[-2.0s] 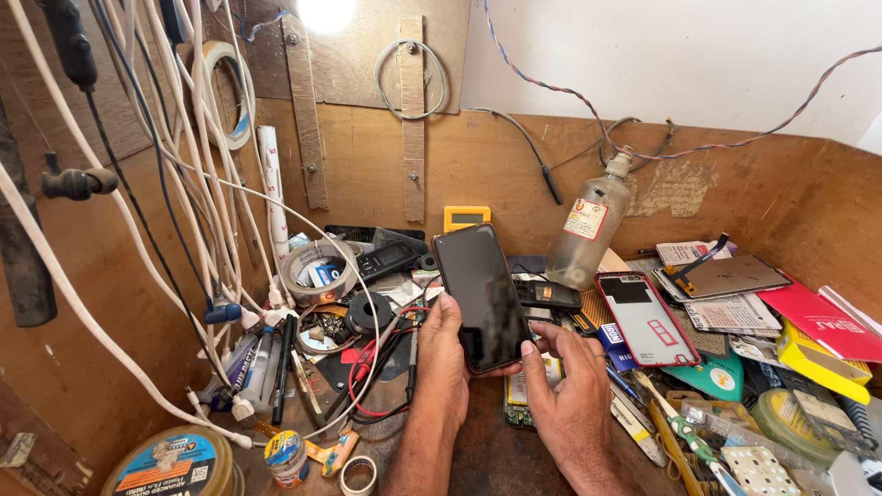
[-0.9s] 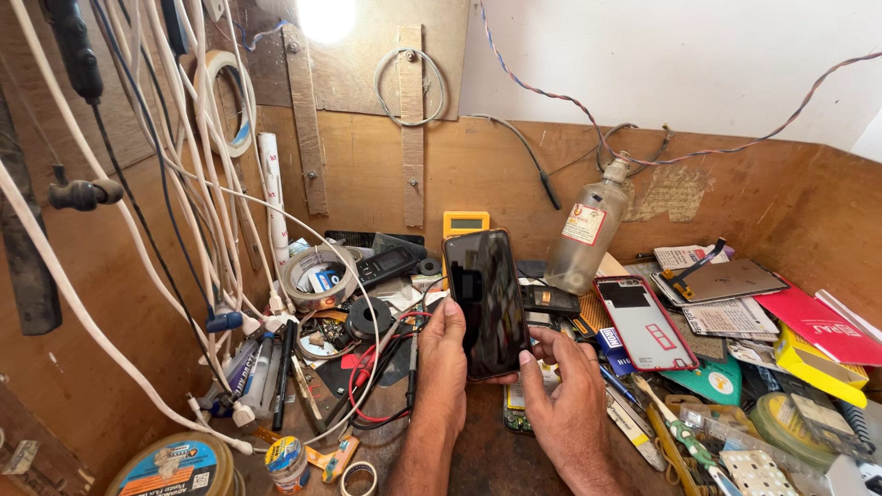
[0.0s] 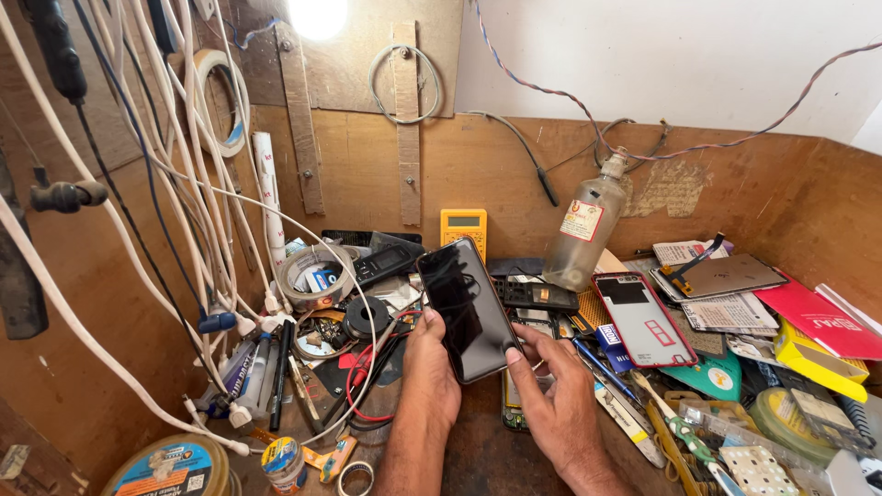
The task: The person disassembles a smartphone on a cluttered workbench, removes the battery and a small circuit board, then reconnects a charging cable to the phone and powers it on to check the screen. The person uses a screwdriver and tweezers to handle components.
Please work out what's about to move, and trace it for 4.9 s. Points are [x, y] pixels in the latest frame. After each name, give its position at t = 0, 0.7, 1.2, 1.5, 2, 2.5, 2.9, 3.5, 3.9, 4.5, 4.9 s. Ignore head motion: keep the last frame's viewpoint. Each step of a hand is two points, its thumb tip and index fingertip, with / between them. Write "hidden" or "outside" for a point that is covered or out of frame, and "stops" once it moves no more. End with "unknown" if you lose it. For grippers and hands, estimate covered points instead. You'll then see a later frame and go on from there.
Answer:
black smartphone: [467, 309] [464, 308] [464, 311] [466, 312] [461, 314] [458, 312] [457, 309] [449, 306] [450, 305] [448, 303] [392, 286]
left hand: [428, 308]/[449, 296] [491, 300]/[476, 299] [496, 304]/[469, 297] [499, 308]/[467, 297] [497, 313]/[458, 303] [492, 304]/[458, 296] [486, 302]/[456, 299] [483, 298]/[449, 297] [487, 298]/[444, 298] [486, 299]/[433, 294] [427, 270]/[392, 270]
right hand: [513, 354]/[516, 327] [510, 353]/[501, 343] [510, 357]/[502, 355] [511, 364]/[502, 359] [504, 378]/[498, 361] [501, 378]/[495, 352] [502, 377]/[497, 349] [495, 372]/[494, 356] [496, 369]/[495, 355] [536, 338]/[527, 344] [525, 338]/[523, 333]

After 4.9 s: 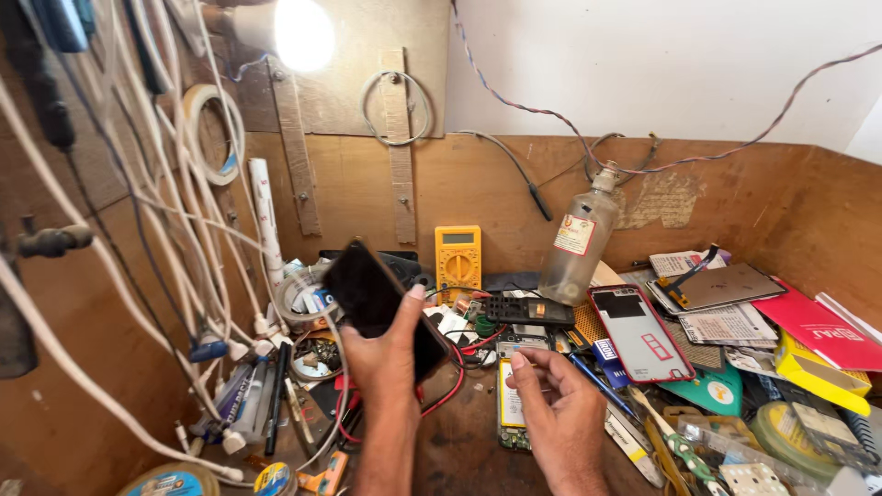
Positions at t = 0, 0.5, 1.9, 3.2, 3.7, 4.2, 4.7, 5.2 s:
black smartphone: [383, 311] [376, 239] [401, 250] stops
opened phone with yellow-edged battery: [520, 387] [520, 387] [520, 387] [492, 377] [483, 372] [476, 367] [486, 368] [487, 369]
yellow-green screwdriver: hidden hidden hidden [574, 427] [577, 402] [548, 414] [548, 413] [547, 421]
small green circuit board: hidden hidden [540, 441] [500, 425] [497, 420] [490, 416] [497, 424] [495, 426]
left hand: [417, 294]/[385, 294] [416, 244]/[355, 246] [499, 309]/[464, 288] [478, 370]/[488, 353] [466, 361]/[473, 345] [450, 353]/[470, 338] [464, 352]/[481, 338] [464, 353]/[482, 341]
right hand: [517, 360]/[517, 354] [510, 353]/[512, 347] [590, 342]/[592, 339] [597, 378]/[601, 385] [570, 413]/[585, 396] [547, 421]/[551, 404] [546, 408]/[550, 395] [518, 406]/[526, 397]

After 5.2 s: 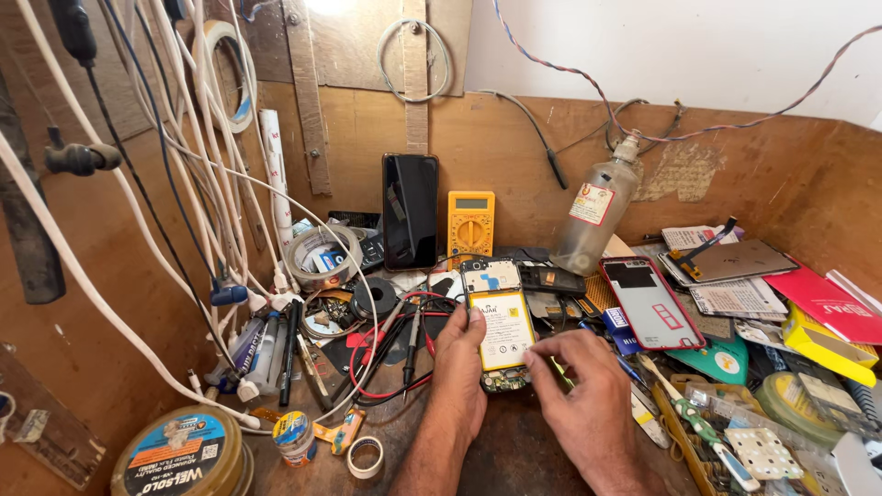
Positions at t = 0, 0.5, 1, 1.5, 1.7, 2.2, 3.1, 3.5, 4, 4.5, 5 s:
small green circuit board: [506, 380] hidden hidden hidden hidden [506, 371] [522, 371] hidden hidden hidden hidden
left hand: [475, 311]/[493, 300] [476, 312]/[498, 300] [477, 311]/[496, 302] [476, 311]/[494, 299] [475, 311]/[495, 300] [488, 328]/[493, 299] [510, 380]/[505, 296] stops
right hand: [530, 361]/[539, 353] [505, 384]/[510, 369] [497, 387]/[504, 372] [498, 386]/[504, 372] [498, 383]/[502, 368] [527, 359]/[530, 343] [528, 360]/[532, 351] [519, 373]/[520, 357] [520, 375]/[521, 357] [523, 370]/[524, 353] [519, 365]/[523, 354]

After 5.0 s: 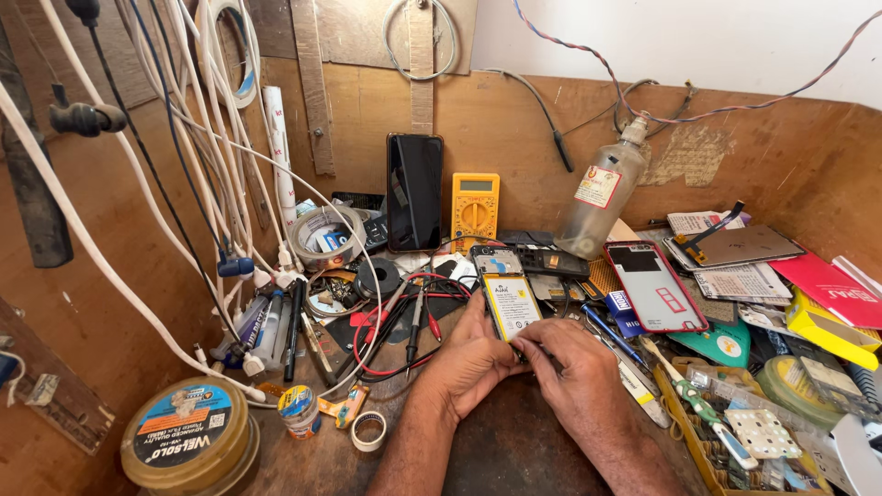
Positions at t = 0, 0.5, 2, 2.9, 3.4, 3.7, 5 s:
opened phone with yellow-edged battery: [511, 303] [504, 302] [499, 302] [498, 298] [499, 292] [494, 293] [505, 302]
metal tweezers: hidden hidden hidden hidden hidden [601, 329] [535, 345]
left hand: [511, 360]/[507, 281] [501, 313]/[504, 279] [484, 301]/[495, 283] [511, 335]/[494, 277] [507, 317]/[499, 280] [506, 322]/[494, 280] [500, 331]/[507, 293]
right hand: [523, 346]/[527, 335] [544, 326]/[547, 318] [530, 356]/[530, 343] [648, 313]/[650, 308] [626, 325]/[625, 322] [602, 344]/[616, 338] [537, 357]/[535, 340]

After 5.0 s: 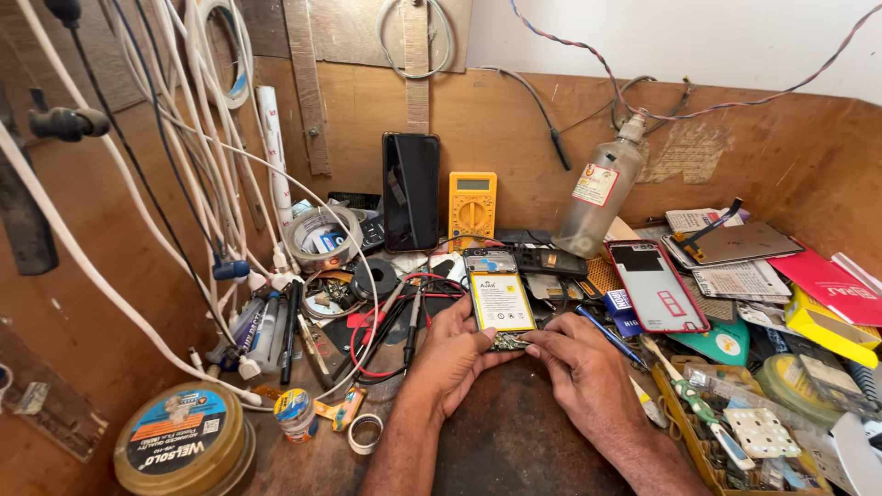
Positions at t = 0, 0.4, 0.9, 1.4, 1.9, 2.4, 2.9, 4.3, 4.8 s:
right hand: [532, 357]/[530, 339] [529, 357]/[526, 340] [538, 341]/[537, 327] [518, 362]/[530, 340] stops

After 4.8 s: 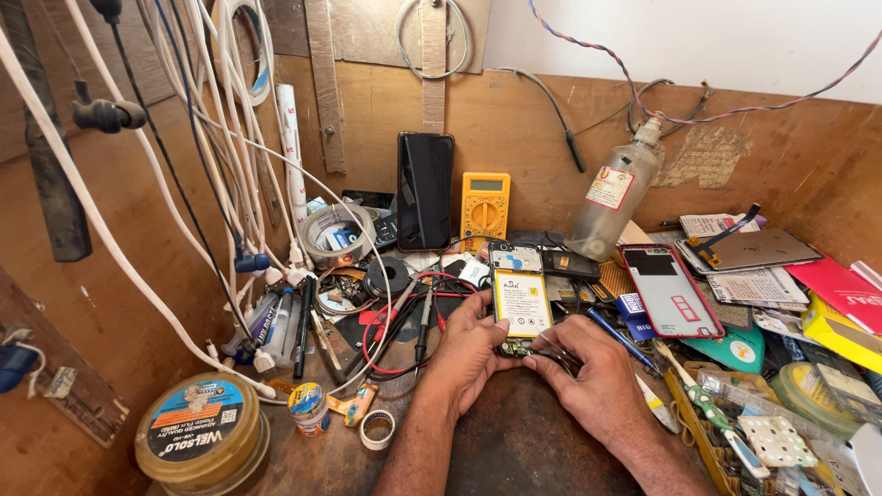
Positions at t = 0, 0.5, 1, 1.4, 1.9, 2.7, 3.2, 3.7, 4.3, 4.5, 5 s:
opened phone with yellow-edged battery: [521, 300] [520, 301] [522, 300] [523, 302] [522, 303] [521, 294] [519, 282] [512, 277] [562, 267] [558, 266] [552, 270]
metal tweezers: [555, 351] [554, 353] [557, 356] [556, 355] [559, 358] [595, 340] [601, 336] [607, 309] [638, 292] [630, 297] [626, 298]
small green circuit board: [517, 346] [517, 348] [522, 351] [520, 350] [522, 354] [527, 381] stops
left hand: [508, 321]/[507, 296] [506, 322]/[507, 296] [508, 322]/[506, 295] [510, 323]/[508, 296] [509, 321]/[508, 295] [504, 316]/[507, 287] [500, 307]/[501, 275] [495, 298]/[498, 276] [548, 273]/[546, 260] [545, 274]/[542, 261] [535, 277]/[540, 269]
right hand: [528, 365]/[541, 347] [530, 363]/[541, 345] [526, 370]/[543, 348] [529, 368]/[545, 352] [527, 374]/[545, 357] [559, 333]/[569, 335] [570, 323]/[580, 333] [604, 309]/[600, 299] [636, 315]/[647, 285] [626, 315]/[636, 291] [625, 315]/[633, 303]

